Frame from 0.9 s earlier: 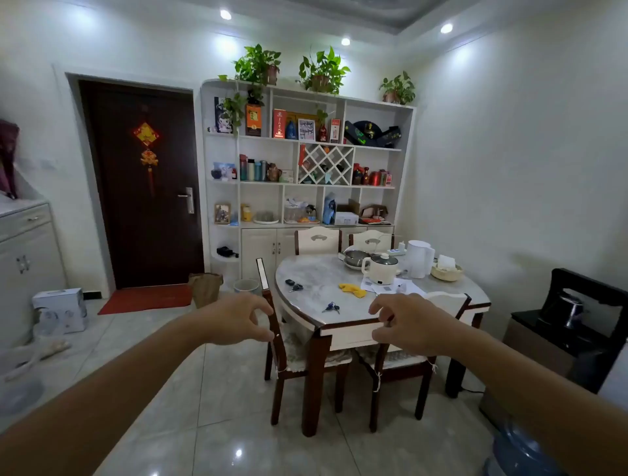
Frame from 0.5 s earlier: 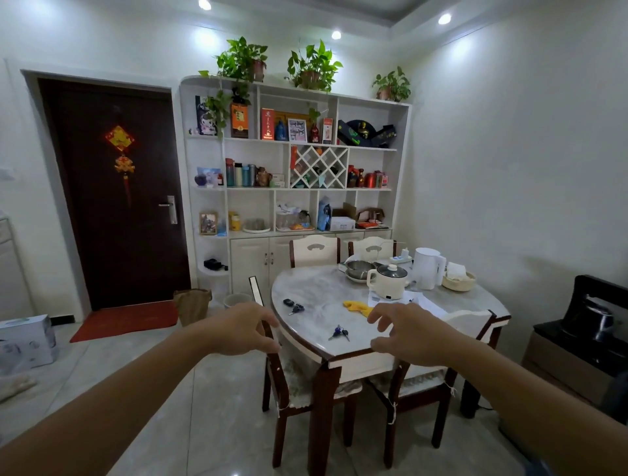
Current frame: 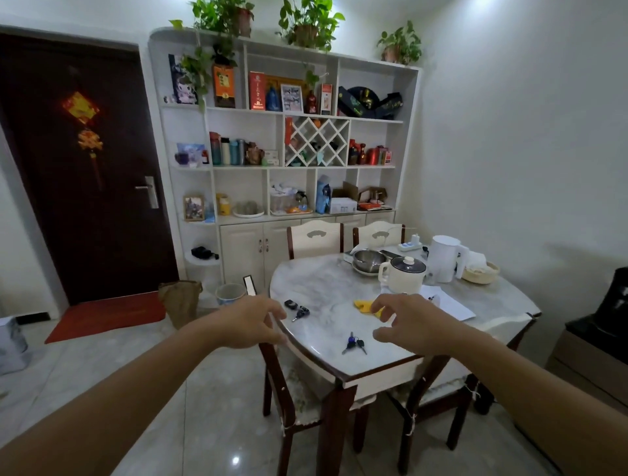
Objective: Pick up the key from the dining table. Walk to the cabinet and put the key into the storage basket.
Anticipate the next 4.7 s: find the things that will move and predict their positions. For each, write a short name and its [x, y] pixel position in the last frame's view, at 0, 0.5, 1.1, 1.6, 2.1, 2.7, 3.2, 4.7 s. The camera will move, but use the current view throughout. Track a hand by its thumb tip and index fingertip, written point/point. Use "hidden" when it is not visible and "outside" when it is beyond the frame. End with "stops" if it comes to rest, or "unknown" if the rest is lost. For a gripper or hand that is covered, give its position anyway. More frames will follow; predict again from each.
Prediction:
key bunch with black fob and blue tag: [296, 310] [296, 310] [296, 310] [296, 310] [304, 312] [314, 321] [291, 281] [27, 292]
small bunch of blue and black keys: [354, 343] [354, 343] [354, 343] [354, 343] [351, 339] [339, 330] [322, 284] [85, 255]
left hand: [288, 337]/[290, 318] [309, 286]/[306, 277] [306, 296]/[301, 287] [306, 310]/[306, 291] [306, 314]/[305, 306] [308, 321]/[314, 316] [286, 282]/[293, 278] [34, 288]/[33, 281]
right hand: [371, 332]/[369, 312] [361, 288]/[359, 278] [342, 307]/[346, 300] [340, 337]/[346, 324] [343, 341]/[344, 335] [342, 328]/[337, 331] [322, 284]/[320, 284] [83, 257]/[79, 258]

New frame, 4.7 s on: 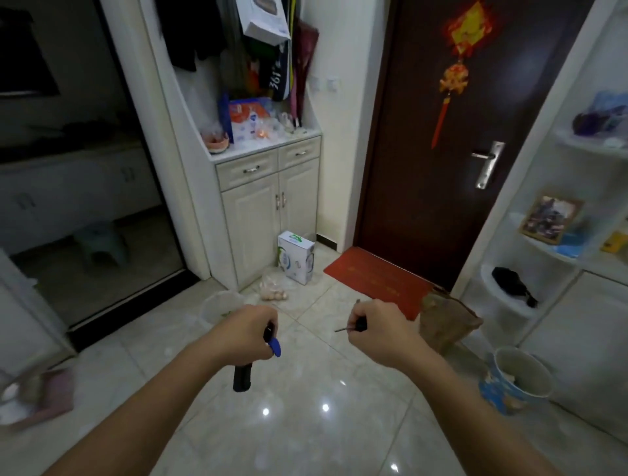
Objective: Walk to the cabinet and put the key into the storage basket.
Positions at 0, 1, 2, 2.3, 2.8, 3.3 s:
key bunch with black fob and blue tag: [257, 353] [239, 187] [250, 140] [230, 127] [216, 124] [219, 123]
small bunch of blue and black keys: [357, 325] [284, 177] [276, 133] [257, 124] [237, 118] [226, 120]
left hand: [268, 349]/[273, 336] [260, 185]/[249, 183] [261, 139]/[253, 141] [238, 128]/[232, 127] [217, 123]/[213, 122] [212, 129]/[209, 130]
right hand: [351, 328]/[346, 327] [275, 183]/[280, 182] [268, 137]/[276, 137] [250, 127]/[256, 129] [231, 121]/[238, 123] [223, 123]/[227, 124]

